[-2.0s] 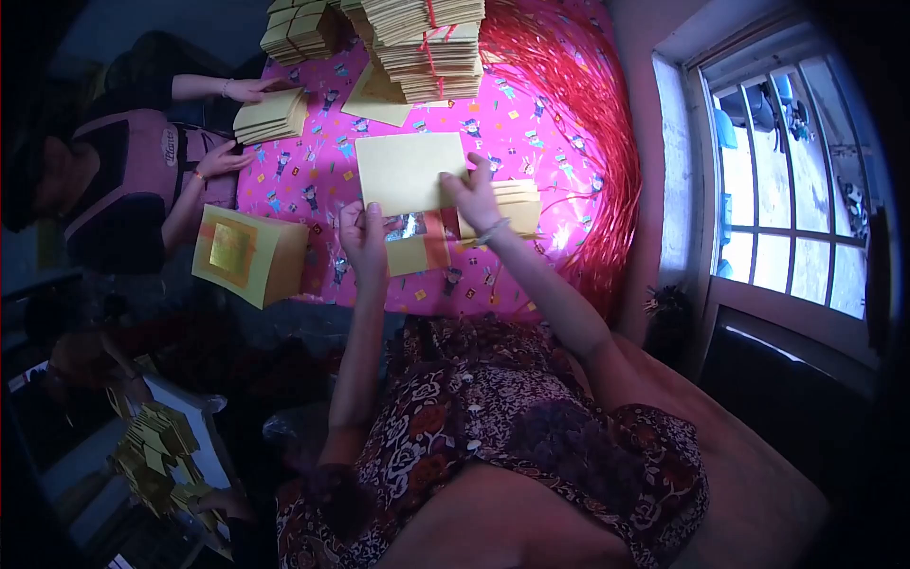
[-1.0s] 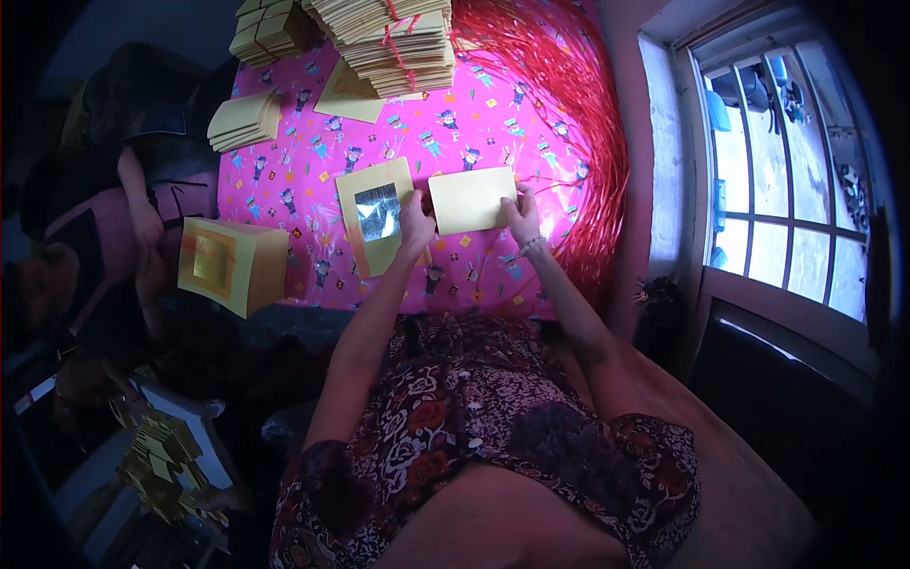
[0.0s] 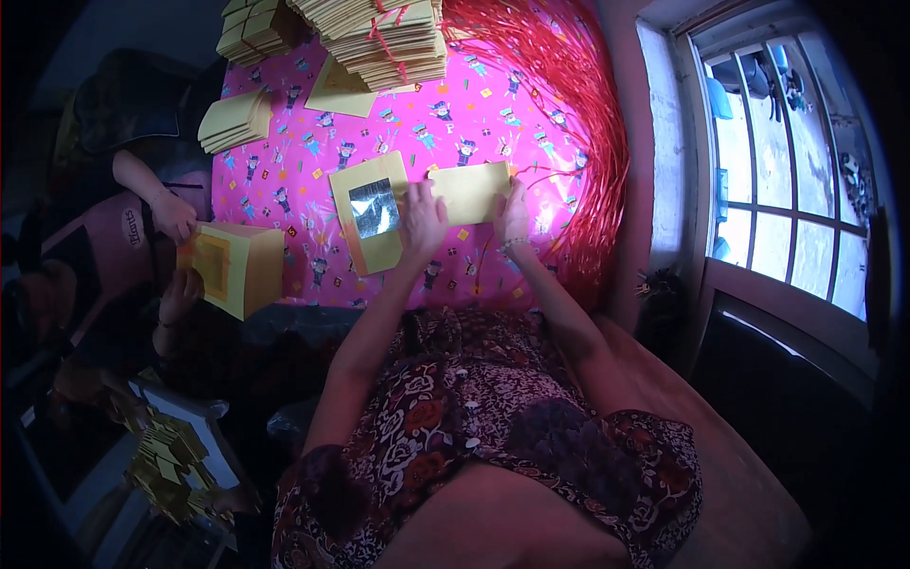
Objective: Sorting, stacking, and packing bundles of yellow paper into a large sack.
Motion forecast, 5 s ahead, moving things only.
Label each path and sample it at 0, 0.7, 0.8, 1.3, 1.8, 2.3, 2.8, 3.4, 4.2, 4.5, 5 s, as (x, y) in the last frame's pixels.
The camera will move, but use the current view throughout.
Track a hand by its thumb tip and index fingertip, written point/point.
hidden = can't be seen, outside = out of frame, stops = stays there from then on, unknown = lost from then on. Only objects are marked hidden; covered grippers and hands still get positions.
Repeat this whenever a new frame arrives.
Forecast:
yellow paper sheets with silver foil: (373, 211) (373, 211) (373, 211) (373, 211) (362, 215) (362, 214) (360, 209) (354, 187) (360, 184) (359, 185) (352, 185)
left hand: (440, 200)/(433, 185) (457, 213)/(452, 195) (453, 216)/(448, 197) (394, 272)/(379, 244) (390, 267)/(379, 255) (387, 263)/(380, 256) (358, 257)/(350, 234) (344, 207)/(337, 211) (349, 197)/(339, 210) (345, 195)/(326, 194) (374, 206)/(355, 200)
right hand: (504, 195)/(515, 178) (496, 193)/(500, 169) (493, 195)/(498, 172) (423, 265)/(419, 243) (416, 252)/(421, 244) (411, 247)/(418, 241) (406, 230)/(408, 224) (396, 193)/(409, 188) (400, 183)/(413, 179) (399, 184)/(413, 178) (389, 178)/(401, 161)

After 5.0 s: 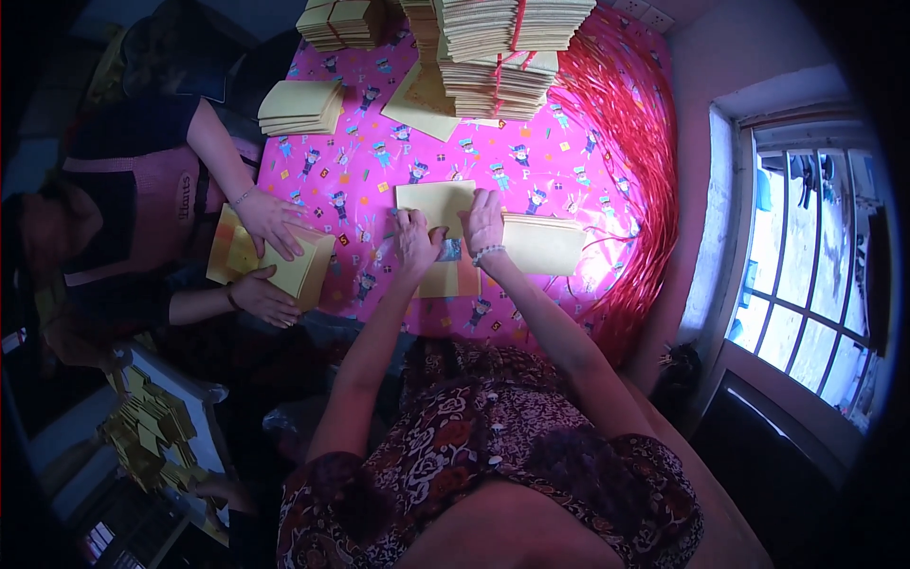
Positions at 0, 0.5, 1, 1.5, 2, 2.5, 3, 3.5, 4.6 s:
yellow paper sheets with silver foil: (435, 209) (437, 208) (437, 208) (437, 206) (436, 194) (632, 215) (540, 239) (530, 238) (526, 240)
left hand: (438, 229)/(421, 219) (435, 233)/(422, 226) (419, 235)/(414, 235) (406, 227)/(396, 232) (394, 216)/(399, 214) (509, 279)/(488, 248) (499, 241)/(490, 233) (487, 239)/(480, 238) (499, 254)/(484, 252)
right hand: (463, 206)/(479, 194) (457, 236)/(457, 227) (457, 237)/(458, 229) (444, 241)/(447, 222) (474, 189)/(490, 182) (656, 243)/(652, 225) (572, 251)/(575, 242) (562, 242)/(573, 237) (559, 243)/(569, 237)

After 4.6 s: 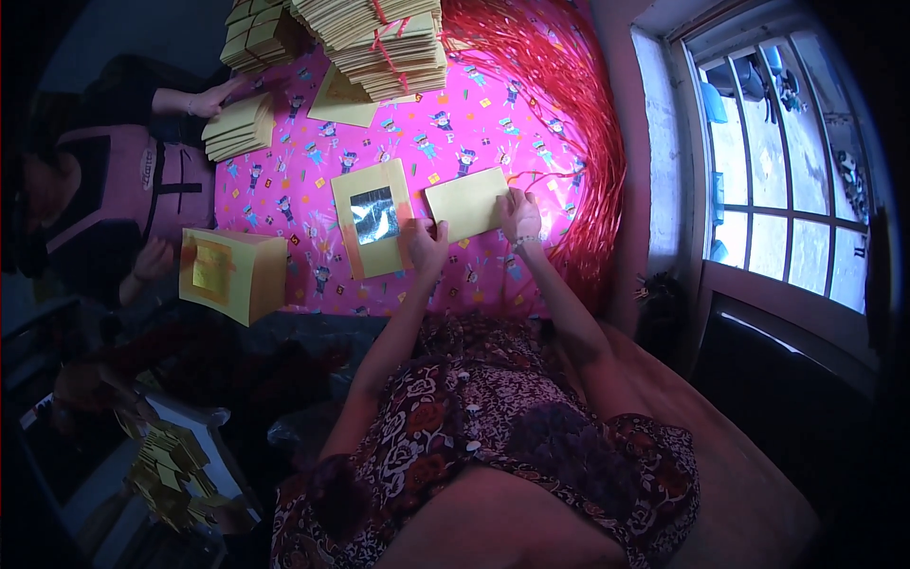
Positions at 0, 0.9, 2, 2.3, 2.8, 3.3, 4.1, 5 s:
yellow paper sheets with silver foil: (469, 203) (468, 203) (462, 199) (460, 198) (452, 207) (438, 219) stops
left hand: (446, 223)/(431, 224) (461, 242)/(428, 213) (474, 247)/(465, 210) (484, 253)/(474, 212) (429, 262)/(419, 229) (398, 271)/(393, 252) (396, 272)/(393, 251) (348, 227)/(340, 230)
right hand: (503, 199)/(514, 191) (505, 200)/(514, 194) (494, 214)/(481, 196) (496, 214)/(483, 196) (498, 205)/(487, 192) (443, 250)/(436, 236) (426, 254)/(412, 238) (403, 214)/(416, 198)

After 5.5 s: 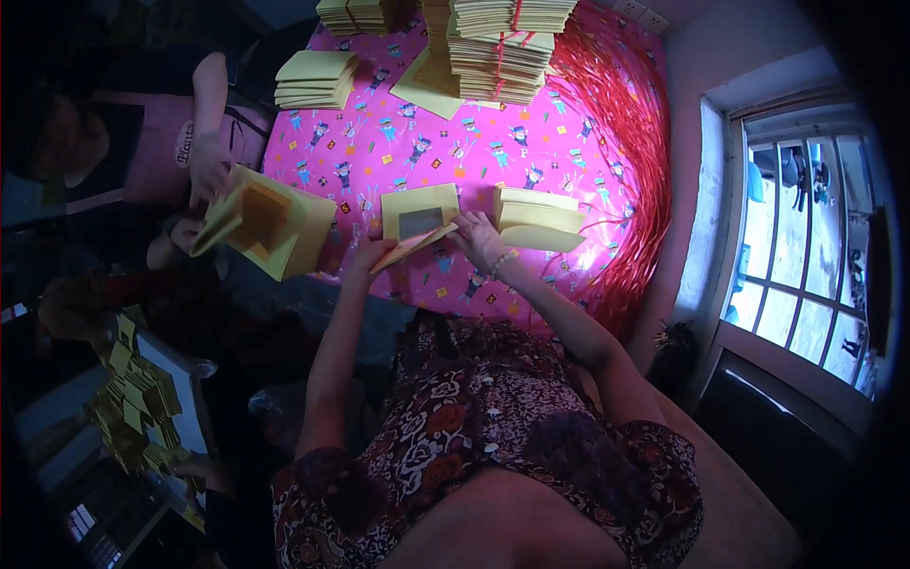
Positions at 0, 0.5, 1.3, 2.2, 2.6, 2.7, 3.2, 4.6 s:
left hand: (396, 242)/(396, 235) (398, 252)/(398, 242) (415, 223)/(396, 220) (416, 221)/(393, 217) (416, 220)/(391, 216) (416, 220)/(390, 216) (419, 222)/(404, 219) (422, 248)/(416, 243)
right hand: (455, 237)/(455, 225) (457, 239)/(463, 232) (460, 235)/(474, 228) (458, 233)/(472, 225) (459, 233)/(472, 224) (458, 233)/(472, 224) (456, 232)/(471, 223) (446, 250)/(448, 243)

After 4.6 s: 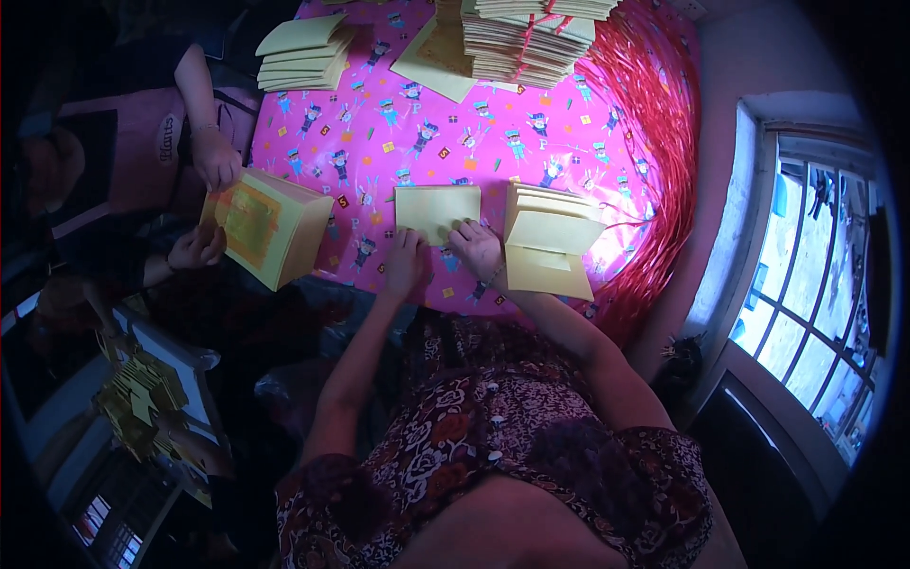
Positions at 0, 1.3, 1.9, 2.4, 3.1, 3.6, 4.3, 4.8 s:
yellow paper sheets with silver foil: (438, 213) (421, 207) (432, 166) (542, 210) (555, 212) (542, 203) (540, 206) (516, 200)
left hand: (426, 244)/(420, 238) (401, 239)/(392, 223) (508, 238)/(482, 210) (501, 225)/(487, 210) (543, 237)/(539, 201) (544, 238)/(542, 202) (541, 231)/(539, 236) (511, 215)/(501, 216)
right hand: (453, 246)/(455, 239) (454, 217)/(472, 198) (469, 191)/(463, 181) (574, 224)/(585, 208) (573, 230)/(593, 211) (548, 225)/(562, 197) (550, 219)/(558, 176) (530, 204)/(544, 172)

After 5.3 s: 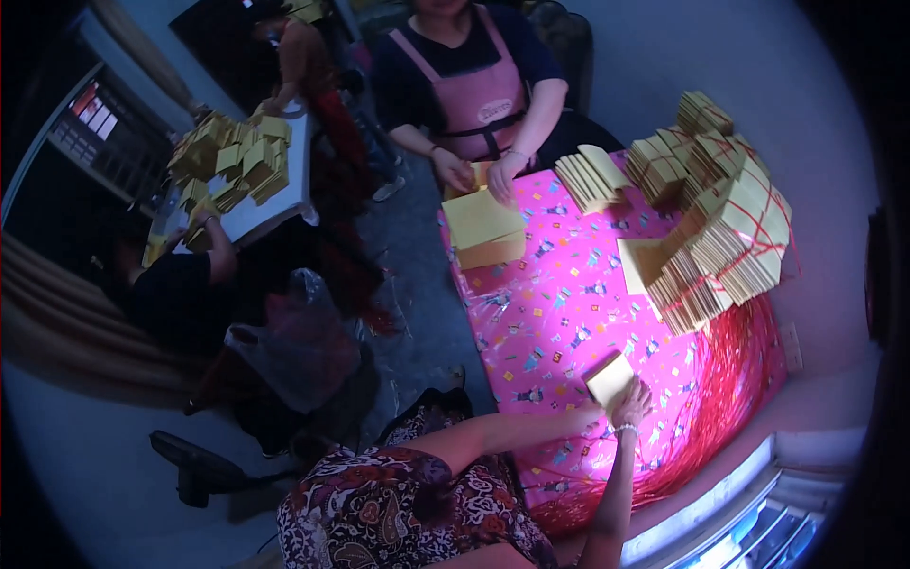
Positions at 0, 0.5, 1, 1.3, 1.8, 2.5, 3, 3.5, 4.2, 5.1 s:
left hand: (602, 416)/(599, 417) (547, 392)/(548, 389) (530, 369)/(532, 367) (529, 367)/(533, 367) (516, 344)/(519, 341) (409, 310)/(412, 304) (329, 169)/(317, 168) (307, 113)/(286, 124) (281, 109)/(265, 117) (342, 151)/(333, 148)
right hand: (621, 396)/(641, 376) (620, 385)/(644, 374) (621, 384)/(649, 374) (629, 393)/(659, 384) (564, 360)/(566, 376) (418, 301)/(432, 306) (414, 249)/(426, 255) (408, 254)/(418, 258) (370, 217)/(379, 221) (374, 198)/(383, 205)

